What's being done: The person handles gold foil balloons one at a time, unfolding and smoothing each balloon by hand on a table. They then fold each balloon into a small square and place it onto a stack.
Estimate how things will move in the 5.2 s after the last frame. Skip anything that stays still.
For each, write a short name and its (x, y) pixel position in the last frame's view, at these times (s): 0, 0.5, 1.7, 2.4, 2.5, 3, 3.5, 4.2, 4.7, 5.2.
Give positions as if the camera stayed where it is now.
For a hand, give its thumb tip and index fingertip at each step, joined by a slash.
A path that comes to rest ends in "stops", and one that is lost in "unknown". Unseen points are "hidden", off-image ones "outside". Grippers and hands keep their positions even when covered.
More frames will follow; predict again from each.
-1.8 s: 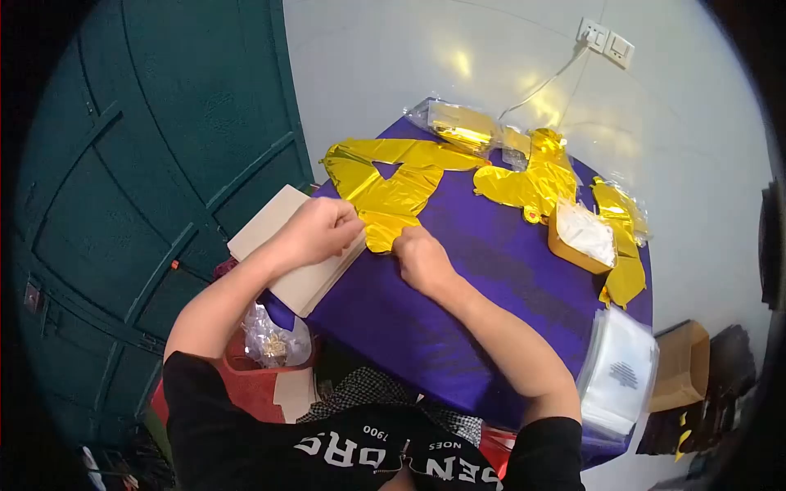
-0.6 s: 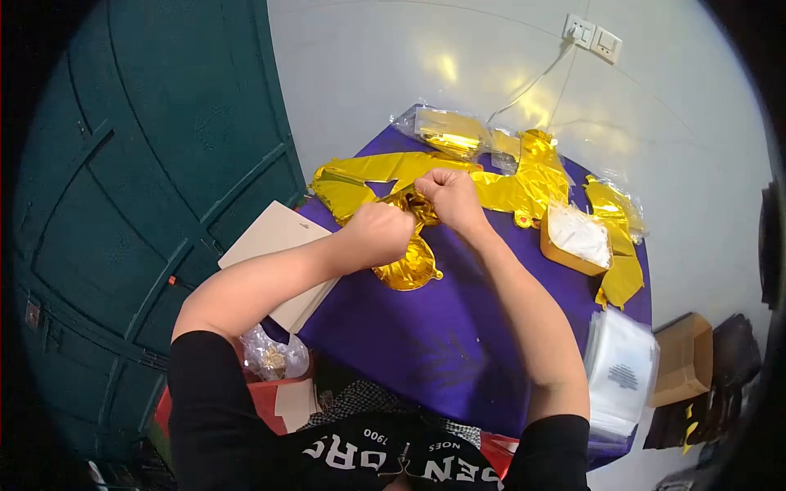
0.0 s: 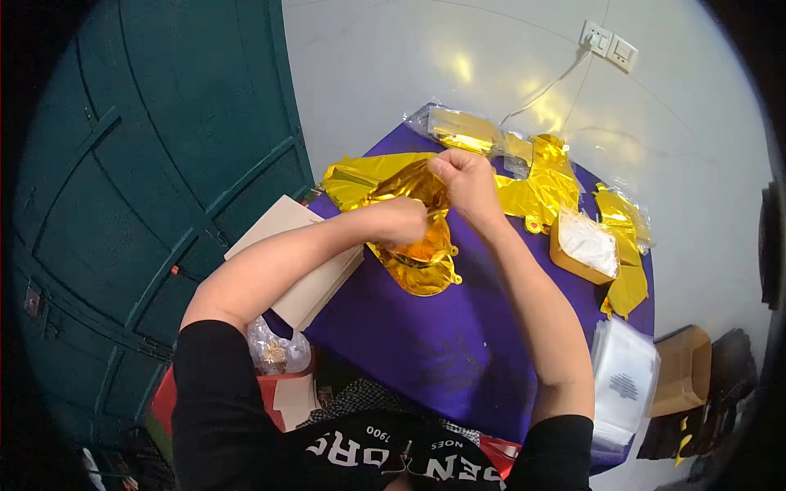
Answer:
gold foil letter A balloon: (399, 184) (474, 143) (501, 370) (489, 354) (490, 350) (485, 348) (488, 351) (479, 344) (505, 378) (616, 336)
left hand: (408, 234)/(405, 234) (392, 223)/(384, 179) (490, 344)/(502, 309) (500, 292)/(492, 262) (497, 286)/(491, 267) (488, 250)/(490, 232) (514, 260)/(515, 248) (488, 286)/(483, 280) (548, 339)/(536, 335) (572, 261)/(568, 255)
right hand: (434, 162)/(435, 169) (552, 119)/(543, 125) (529, 390)/(544, 359) (549, 365)/(565, 358) (564, 358)/(575, 347) (561, 374)/(575, 355) (536, 350)/(552, 328) (521, 351)/(534, 322) (552, 320)/(545, 337) (655, 355)/(648, 358)

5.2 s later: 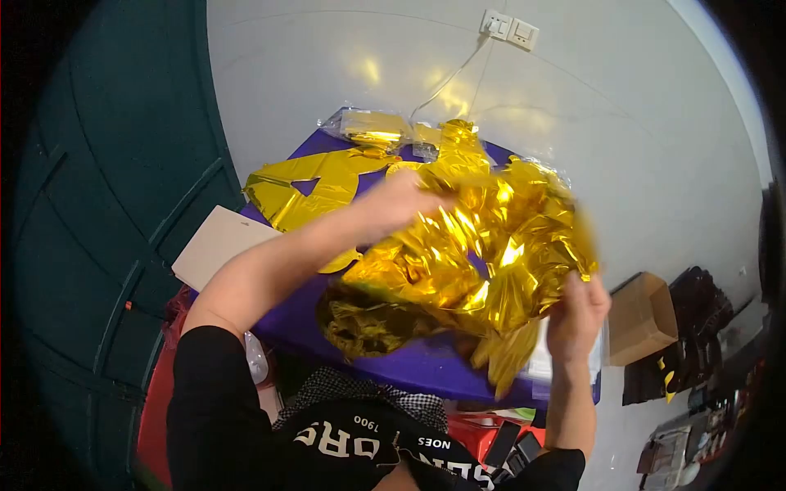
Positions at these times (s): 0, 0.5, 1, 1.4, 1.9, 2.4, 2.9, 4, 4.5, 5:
gold foil letter A balloon: (522, 264) (612, 282) (584, 286) (567, 282) (562, 281) (526, 236) (431, 245) (438, 309) (419, 307) (412, 305)
gold foil letter A balloon: (424, 264) (318, 172) (326, 195) (326, 207) (317, 205) (322, 185) stops
left hand: (459, 206)/(458, 205) (281, 141)/(286, 138) (288, 156)/(293, 150) (274, 168)/(271, 170) (256, 167)/(252, 166) (500, 294)/(492, 204) (419, 172)/(436, 159) (413, 217)/(406, 217) (422, 211)/(418, 217) (352, 275)/(372, 243)
right hand: (569, 273)/(562, 278) (664, 282)/(657, 270) (641, 246)/(631, 236) (619, 238)/(607, 227) (608, 243)/(595, 238) (538, 252)/(527, 231) (515, 265)/(520, 213) (513, 335)/(517, 330) (476, 319)/(484, 288) (447, 318)/(454, 285)

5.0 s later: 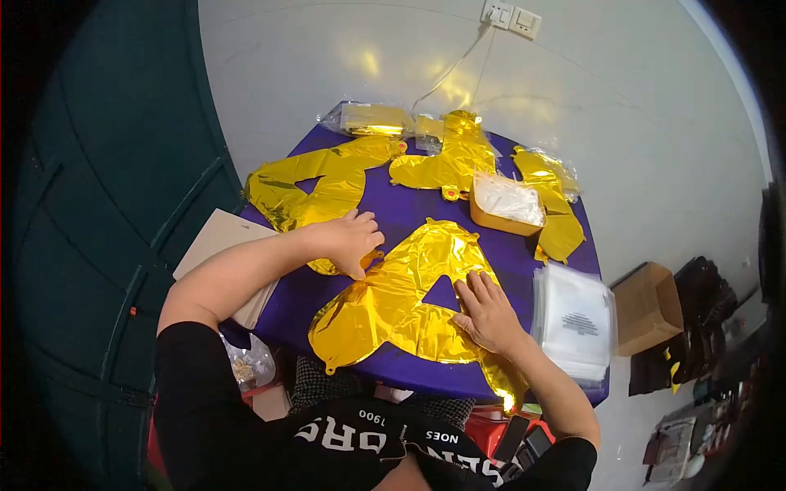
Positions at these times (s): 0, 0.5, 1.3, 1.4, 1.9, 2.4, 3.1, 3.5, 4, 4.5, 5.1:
gold foil letter A balloon: (420, 304) (426, 309) (419, 303) (420, 305) (414, 288) stops
left hand: (358, 276)/(377, 242) (362, 284)/(383, 254) (399, 193)/(398, 191) (401, 186)/(401, 183) (397, 183)/(399, 179) (395, 155)/(390, 154) (399, 168)/(400, 168) (401, 168)/(406, 173) stops
right hand: (456, 317)/(463, 283) (459, 323)/(469, 287) (425, 272)/(431, 248) (427, 265)/(430, 247) (417, 202)/(417, 199) (414, 181)/(415, 179) (411, 178)/(423, 182) (411, 170)/(421, 178) (423, 169)/(425, 172) (419, 171)/(418, 179) (417, 176)/(422, 182)

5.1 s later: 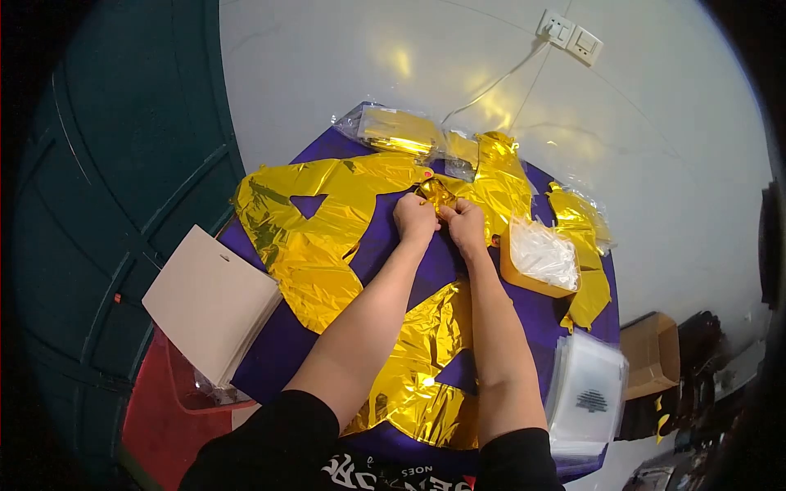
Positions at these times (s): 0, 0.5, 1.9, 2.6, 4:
gold foil letter L balloon: (494, 191) (495, 191) (509, 176) (554, 186) (625, 288)
gold foil letter L balloon: hidden hidden (466, 202) (480, 202) (489, 191)
left hand: (428, 205)/(428, 206) (433, 198)/(430, 206) (448, 224)/(444, 220) (453, 224)/(444, 219) (492, 127)/(489, 128)
right hand: (443, 208)/(448, 217) (442, 210)/(447, 216) (538, 137)/(536, 144) (637, 158)/(638, 158) (721, 316)/(720, 302)

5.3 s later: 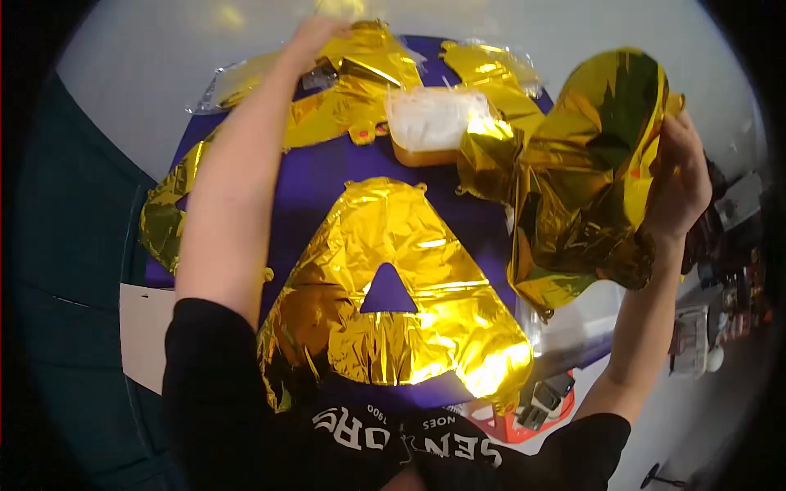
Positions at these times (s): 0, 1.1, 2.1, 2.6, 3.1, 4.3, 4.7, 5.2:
gold foil letter L balloon: (571, 203) (435, 298) (405, 409) (400, 339) (401, 365) (418, 353) (406, 346) (394, 337)
yellow tub of white straws: (436, 124) (436, 124) (436, 124) (436, 124) (436, 124) (436, 124) (436, 124) (446, 111)
left hand: (343, 18)/(349, 27) (335, 257)/(404, 300) (412, 314)/(418, 310) (349, 370)/(352, 349) (380, 333)/(380, 316) (393, 408)/(393, 401) (359, 388)/(364, 391) (340, 413)/(352, 406)
right hand: (686, 141)/(657, 109) (393, 414)/(396, 394) outside (504, 252)/(463, 236) (471, 268)/(457, 262) (428, 205)/(426, 207) (397, 189)/(403, 205) (416, 151)/(422, 162)

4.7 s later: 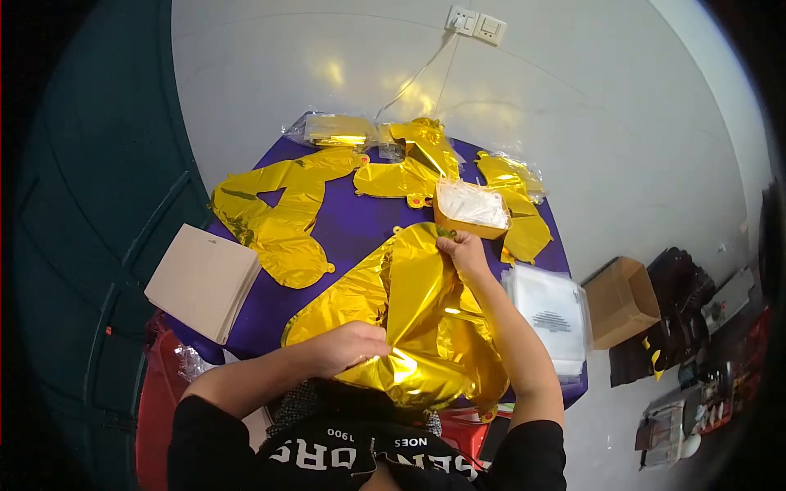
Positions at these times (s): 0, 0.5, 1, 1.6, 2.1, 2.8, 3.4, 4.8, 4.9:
gold foil letter A balloon: (356, 301) (356, 301) (356, 301) (356, 301) (466, 327) (469, 330) (462, 327) stops
gold foil letter L balloon: (424, 338) (418, 328) (401, 318) (393, 319) (401, 323) (403, 325) (406, 324) (399, 328) (400, 328)
left hand: (387, 355)/(388, 361) (379, 357)/(385, 358) (325, 329)/(328, 330) (313, 325)/(315, 325) (311, 324)/(312, 324) (315, 329)/(315, 329) (315, 330)/(316, 331) (306, 340)/(308, 340) (306, 341)/(308, 341)
right hand: (438, 238)/(439, 248) (452, 220)/(454, 227) (451, 220)/(451, 227) (481, 258)/(477, 256) (505, 363)/(507, 349) (498, 369)/(503, 353) (481, 371)/(484, 356) stops

